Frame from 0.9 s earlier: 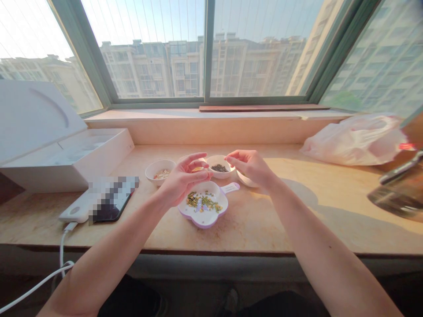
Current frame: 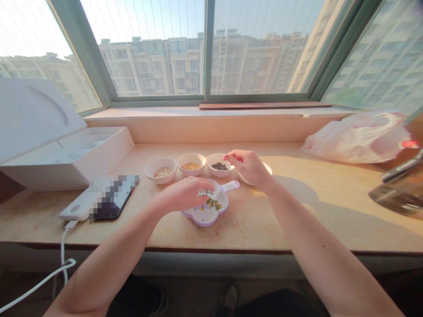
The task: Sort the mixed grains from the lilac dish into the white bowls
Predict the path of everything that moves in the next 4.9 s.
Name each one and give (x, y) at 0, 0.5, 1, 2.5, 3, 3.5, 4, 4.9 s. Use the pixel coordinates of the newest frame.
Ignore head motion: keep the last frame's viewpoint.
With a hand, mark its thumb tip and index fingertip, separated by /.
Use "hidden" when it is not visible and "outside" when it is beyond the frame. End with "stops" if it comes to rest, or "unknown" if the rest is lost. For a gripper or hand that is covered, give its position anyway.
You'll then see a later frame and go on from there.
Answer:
pinch of green mung beans: (226, 158) (248, 161) hidden hidden hidden hidden hidden hidden
pinch of green mung beans: hidden hidden hidden (207, 168) (211, 173) (245, 157) (250, 165) hidden
left hand: (204, 197)/(212, 199) (201, 198)/(204, 207) (203, 195)/(207, 202) (212, 170)/(206, 165) (215, 173)/(213, 167) unknown
right hand: (224, 157)/(223, 163) (248, 163)/(249, 164) (251, 163)/(248, 164) (215, 171)/(213, 167) (208, 176)/(208, 179) (245, 161)/(244, 164) (251, 169)/(249, 169) (247, 158)/(246, 160)

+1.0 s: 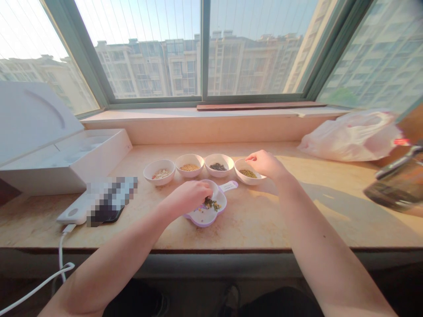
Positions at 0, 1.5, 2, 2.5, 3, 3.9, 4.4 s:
pinch of green mung beans: hidden (206, 169) (210, 174) (243, 157) (248, 165) hidden hidden
left hand: (202, 196)/(206, 203) (210, 171)/(204, 166) (213, 173)/(212, 168) unknown
right hand: (249, 163)/(246, 164) (213, 172)/(211, 168) (207, 177)/(207, 180) (243, 161)/(242, 165) (249, 170)/(247, 169) (245, 158)/(244, 160) (215, 176)/(210, 176)

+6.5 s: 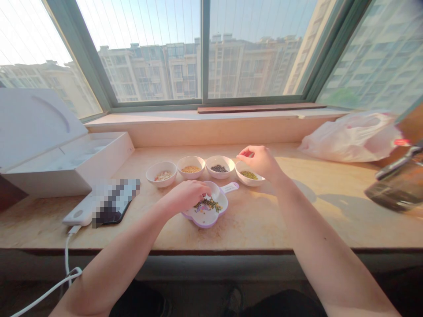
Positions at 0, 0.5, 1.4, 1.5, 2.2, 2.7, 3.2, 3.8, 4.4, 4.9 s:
pinch of green mung beans: (239, 156) (244, 165) hidden hidden hidden hidden hidden hidden hidden hidden
pinch of green mung beans: hidden (206, 187) (205, 171) (208, 173) (225, 160) (248, 166) hidden hidden hidden hidden
pinch of green mung beans: hidden hidden hidden hidden hidden hidden hidden (211, 183) (208, 172) (211, 174)
left hand: (200, 196)/(207, 201) (203, 189)/(213, 193) (208, 172)/(204, 160) (209, 174)/(206, 162) (204, 196)/(212, 194) (191, 205)/(199, 209) (200, 200)/(203, 209) (212, 187)/(216, 185) (210, 175)/(206, 168) (212, 178)/(213, 170)
right hand: (239, 157)/(240, 159) (247, 170)/(246, 174) (210, 180)/(209, 175) (208, 181)/(208, 176) (223, 162)/(223, 165) (249, 170)/(250, 173) (250, 172)/(250, 176) (236, 160)/(234, 163) (211, 182)/(208, 172) (210, 175)/(210, 177)

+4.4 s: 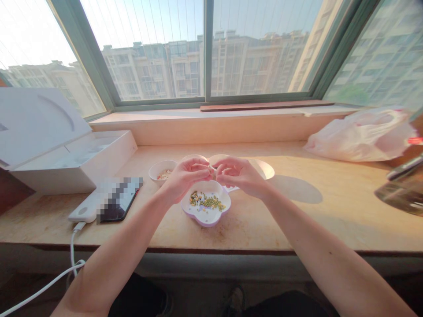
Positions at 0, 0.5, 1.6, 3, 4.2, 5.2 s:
pinch of green mung beans: (211, 171) (214, 173) (248, 166) hidden hidden hidden
pinch of green mung beans: hidden hidden hidden (212, 173) (228, 173) (238, 156)
left hand: (213, 173)/(209, 167) (215, 176)/(216, 169) (207, 199)/(211, 208) (213, 176)/(212, 158) (208, 204)/(214, 212) (210, 199)/(216, 203)
right hand: (214, 181)/(211, 171) (213, 173)/(213, 175) (251, 172)/(252, 175) (219, 174)/(220, 182) (226, 177)/(224, 174) (237, 155)/(239, 158)

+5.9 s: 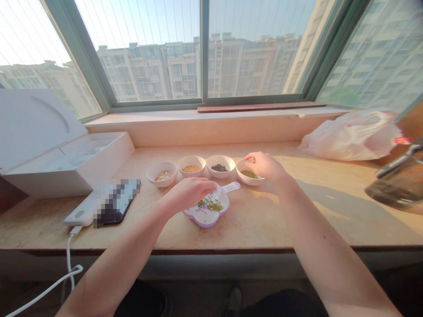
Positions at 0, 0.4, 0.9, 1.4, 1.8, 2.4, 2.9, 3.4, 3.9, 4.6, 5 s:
pinch of green mung beans: (211, 189) (210, 185) (211, 180) (214, 177) (226, 177) (224, 178) (230, 170) (247, 159) hidden hidden hidden
pinch of green mung beans: hidden hidden hidden hidden hidden hidden (212, 188) (211, 180) (214, 172) (225, 170) (227, 177)
left hand: (210, 191)/(215, 195) (211, 186)/(217, 183) (214, 181)/(217, 178) (212, 179)/(217, 170) (213, 208)/(215, 211) (210, 199)/(210, 208) (207, 190)/(221, 191) (209, 182)/(222, 177) (209, 176)/(216, 172) (203, 185)/(212, 183) unknown
right hand: (247, 165)/(245, 162) (226, 161)/(225, 161) (211, 181)/(217, 187) (212, 177)/(215, 183) (229, 177)/(227, 184) (224, 182)/(224, 186) (230, 173)/(229, 174) (247, 162)/(247, 167) (218, 171)/(217, 176) (222, 173)/(223, 175) (232, 182)/(231, 183)

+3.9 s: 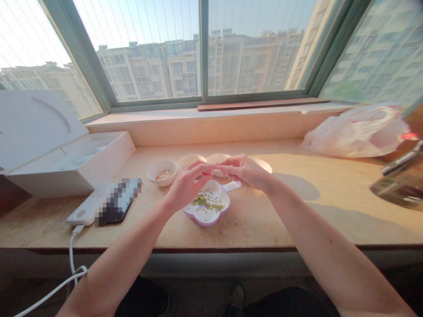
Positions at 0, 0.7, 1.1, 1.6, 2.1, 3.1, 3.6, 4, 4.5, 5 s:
pinch of green mung beans: (215, 171) (225, 169) (227, 176) (229, 174) (235, 156) (240, 157) hidden hidden hidden hidden
pinch of green mung beans: hidden hidden hidden hidden (208, 192) (209, 177) (209, 174) (211, 174) (238, 159) hidden
left hand: (209, 175)/(217, 171) (204, 184)/(213, 182) unknown
right hand: (218, 170)/(217, 175) (222, 172)/(223, 174) (232, 181)/(232, 182) (234, 180)/(234, 180) (231, 156)/(235, 163) (239, 156)/(239, 161) (209, 182)/(206, 179) (209, 178)/(211, 180) (239, 162)/(239, 165) unknown

